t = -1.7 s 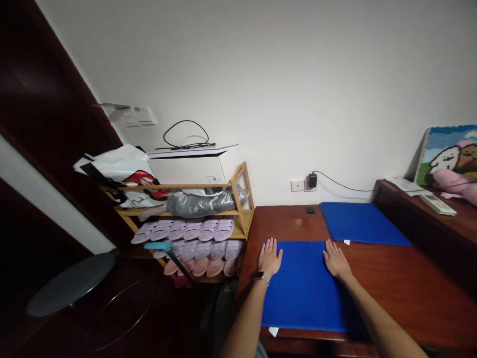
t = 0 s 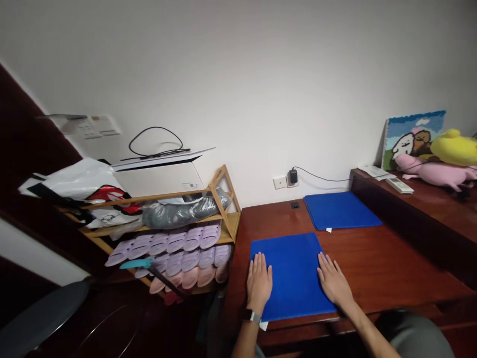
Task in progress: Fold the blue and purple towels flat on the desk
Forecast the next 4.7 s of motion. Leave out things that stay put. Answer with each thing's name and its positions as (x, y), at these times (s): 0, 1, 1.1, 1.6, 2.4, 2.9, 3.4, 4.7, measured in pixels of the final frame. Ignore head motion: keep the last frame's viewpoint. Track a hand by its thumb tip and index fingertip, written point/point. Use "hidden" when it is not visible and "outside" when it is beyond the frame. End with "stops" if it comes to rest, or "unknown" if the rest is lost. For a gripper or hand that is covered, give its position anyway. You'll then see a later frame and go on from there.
left hand: (269, 265)/(266, 252) (261, 289)/(256, 270) (263, 290)/(257, 270) (302, 293)/(296, 272) (311, 303)/(309, 278) (257, 307)/(253, 286) (303, 275)/(298, 258) (302, 251)/(298, 238)
right hand: (317, 268)/(318, 254) (323, 285)/(323, 268) (323, 287)/(323, 269) (322, 285)/(323, 269) (326, 303)/(327, 283) (328, 302)/(328, 279) (318, 271)/(318, 257) (309, 244)/(310, 234)

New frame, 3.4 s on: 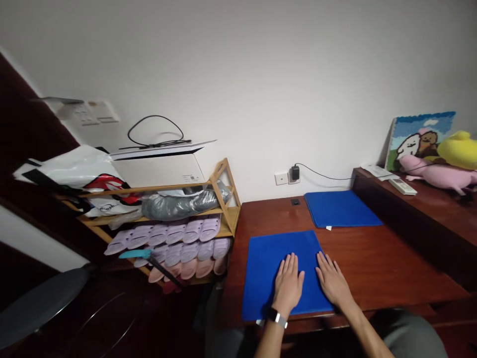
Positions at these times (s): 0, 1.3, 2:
left hand: (302, 273)/(297, 256) (302, 249)/(298, 236) (263, 246)/(259, 236)
right hand: (317, 269)/(317, 255) (308, 242)/(310, 232) (308, 241)/(310, 232)

